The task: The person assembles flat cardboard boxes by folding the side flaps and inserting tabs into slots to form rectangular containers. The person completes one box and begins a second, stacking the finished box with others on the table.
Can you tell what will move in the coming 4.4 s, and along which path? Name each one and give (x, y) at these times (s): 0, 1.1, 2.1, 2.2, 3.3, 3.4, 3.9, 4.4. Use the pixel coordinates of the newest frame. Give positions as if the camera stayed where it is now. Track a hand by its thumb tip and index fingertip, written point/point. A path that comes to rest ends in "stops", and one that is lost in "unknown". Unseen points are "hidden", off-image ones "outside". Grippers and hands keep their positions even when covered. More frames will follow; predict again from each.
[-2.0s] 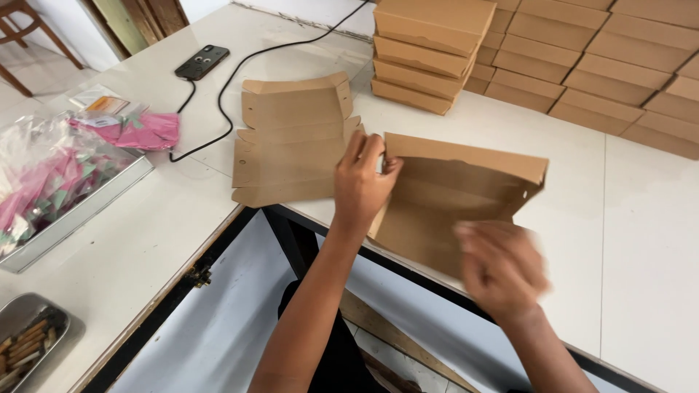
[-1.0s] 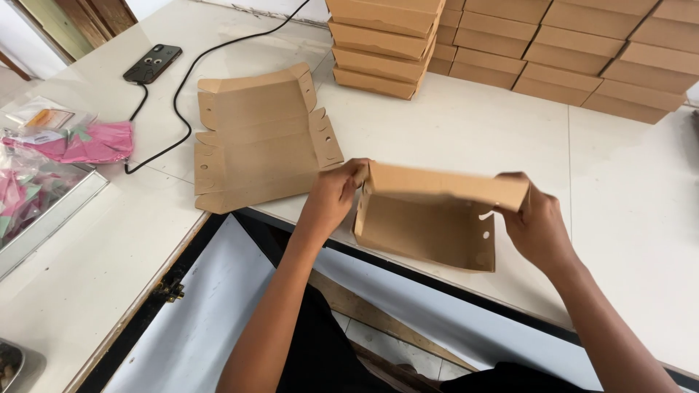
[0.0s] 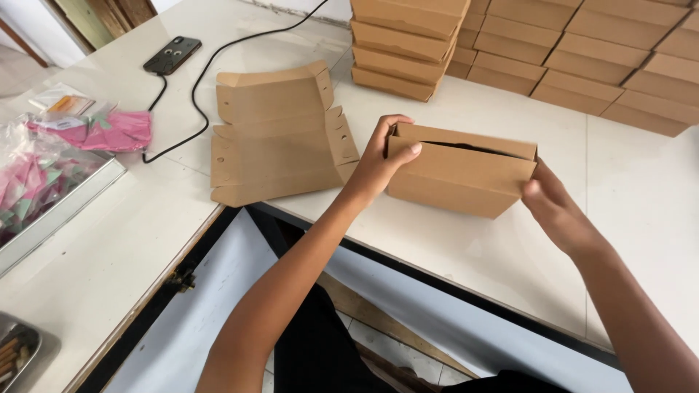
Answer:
brown cardboard box: (461, 170) (499, 168) (503, 167) (496, 161) (480, 140) (477, 140) (470, 132) (473, 134)
left hand: (416, 147)/(413, 127) (442, 138)/(464, 138) (471, 152)/(475, 135) (464, 138)/(469, 123) (435, 111)/(437, 99) (430, 113)/(434, 103) (403, 96)/(427, 94) (400, 102)/(421, 91)
right hand: (529, 181)/(495, 150) (592, 148)/(559, 127) (579, 144)/(563, 141) (554, 152)/(566, 124) (514, 186)/(548, 118) (512, 180)/(532, 126) (496, 194)/(545, 128) (531, 171)/(528, 163)

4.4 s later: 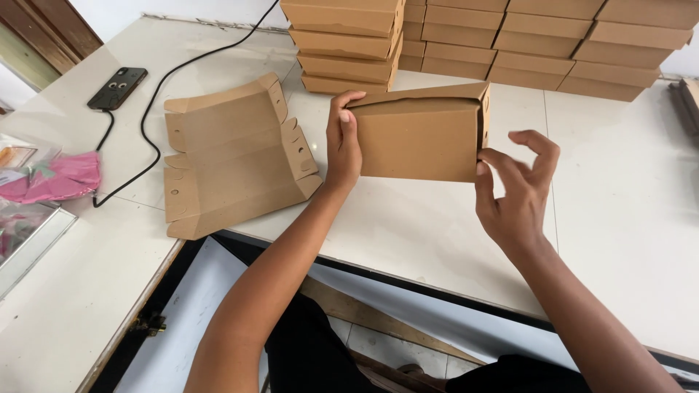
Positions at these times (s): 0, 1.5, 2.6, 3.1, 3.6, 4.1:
brown cardboard box: (419, 133) (420, 132) (446, 141) (405, 170) (395, 25) outside
left hand: (340, 111)/(363, 96) (340, 119)/(358, 97) (399, 168)/(395, 111) (363, 206)/(363, 158) (345, 207)/(349, 188) (347, 202)/(344, 201)
right hand: (483, 163)/(479, 156) (473, 162)/(497, 139) (529, 153)/(507, 111) (438, 217)/(434, 162) (438, 80)/(457, 33) (354, 20)/outside

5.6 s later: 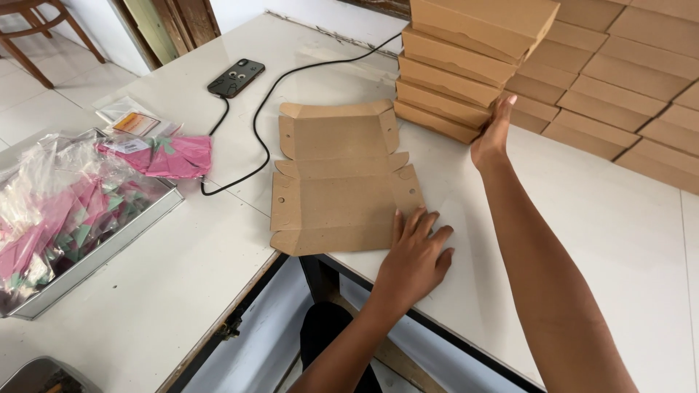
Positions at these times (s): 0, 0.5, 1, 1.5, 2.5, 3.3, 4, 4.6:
flat cardboard box blank: (343, 175) (346, 176) (319, 175) (448, 257) (371, 198) (665, 312) (625, 302) (646, 309)
flat cardboard box blank: hidden hidden hidden hidden (360, 139) (375, 200) stops
left hand: (449, 252)/(450, 234) (381, 255)/(369, 209) (328, 226)/(317, 233) (426, 328)/(441, 348) (367, 253)/(354, 277) (569, 348)/(605, 365) (562, 366)/(575, 327) outside/(621, 349)
right hand: (517, 88)/(500, 93) (536, 231)/(523, 202) (542, 269)/(532, 238) (506, 368)/(495, 348) (412, 253)/(425, 267) outside (643, 380)/(643, 370) outside/(618, 349)

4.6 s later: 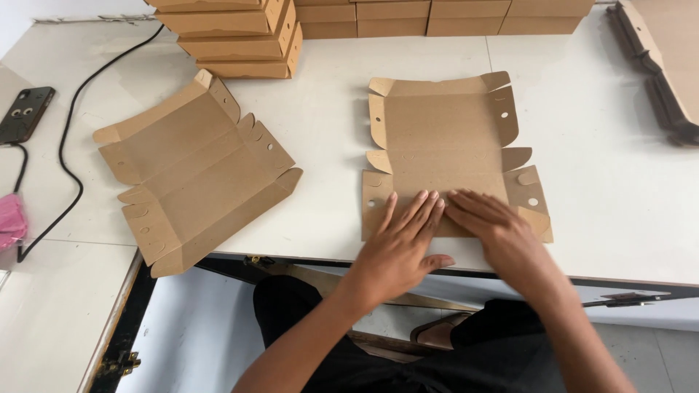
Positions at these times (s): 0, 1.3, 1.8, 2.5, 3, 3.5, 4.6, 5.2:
flat cardboard box blank: (450, 159) (447, 179) (454, 198) (440, 169) (446, 162) stops
left hand: (456, 263)/(443, 203) (413, 250)/(400, 245) (400, 273)/(427, 236) (391, 173)/(380, 164) (460, 208)/(446, 164) (422, 211)/(405, 158) (422, 210)/(413, 157) (430, 203)/(421, 153)
right hand: (488, 232)/(444, 204) (456, 273)/(477, 270) (508, 279)/(480, 267) (467, 151)/(465, 152) (447, 187)/(445, 156) (465, 210)/(484, 163) (478, 214)/(479, 151) (465, 212)/(464, 145)

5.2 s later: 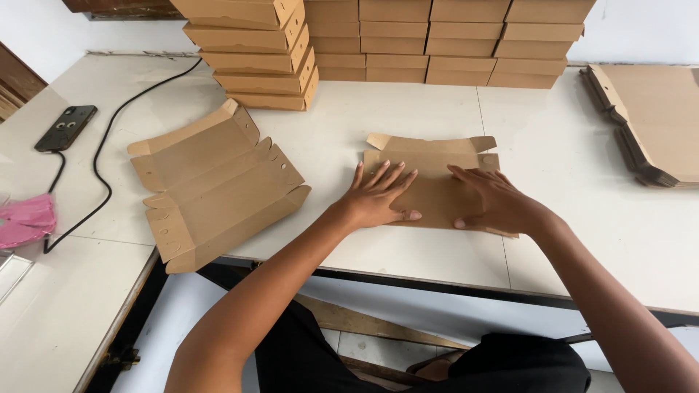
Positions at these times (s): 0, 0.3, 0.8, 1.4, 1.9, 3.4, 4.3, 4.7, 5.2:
flat cardboard box blank: (435, 183) (439, 189) (451, 187) (428, 193) (436, 197) (445, 214) (436, 183) (425, 164) (417, 158)
left hand: (421, 217)/(415, 175) (412, 227)/(417, 168) (418, 250)/(412, 188) (427, 303)/(446, 247) (437, 277)/(456, 249) (395, 140)/(383, 140) (406, 114)/(401, 107) (400, 113)/(382, 108) (421, 145)/(414, 122)
right hand: (453, 228)/(454, 170) (466, 220)/(456, 163) (476, 241)/(462, 233) (488, 272)/(449, 252) (423, 142)/(427, 105) (459, 136)/(460, 133) (493, 102)/(493, 108) (491, 111)/(485, 118) (468, 157)/(467, 161)

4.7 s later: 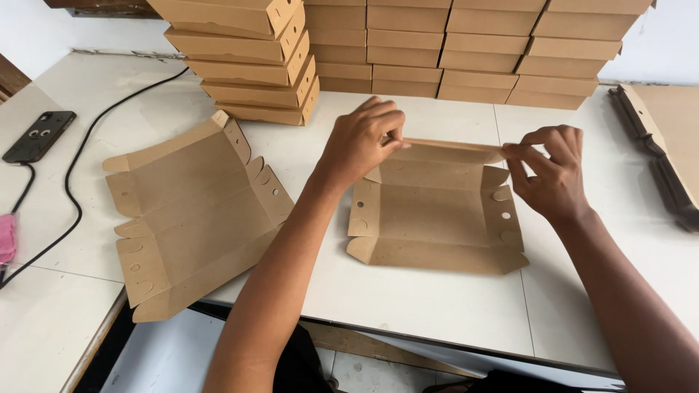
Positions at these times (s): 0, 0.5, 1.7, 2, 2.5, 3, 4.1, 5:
flat cardboard box blank: (435, 202) (425, 191) (438, 199) (443, 201) (444, 204) (429, 208) (428, 221) (440, 230)
left hand: (408, 143)/(387, 139) (431, 183)/(422, 150) (440, 198)/(422, 157) (438, 203)/(425, 159) (462, 196)/(444, 157) (442, 205)/(424, 160) (393, 177)/(409, 154) (380, 144)/(383, 144)
right hand: (512, 144)/(505, 152) (481, 190)/(481, 195) (446, 169)/(453, 144) (463, 174)/(468, 148) (460, 179)/(469, 145) (487, 180)/(488, 154) (487, 176)/(484, 169) (429, 238)/(416, 191)

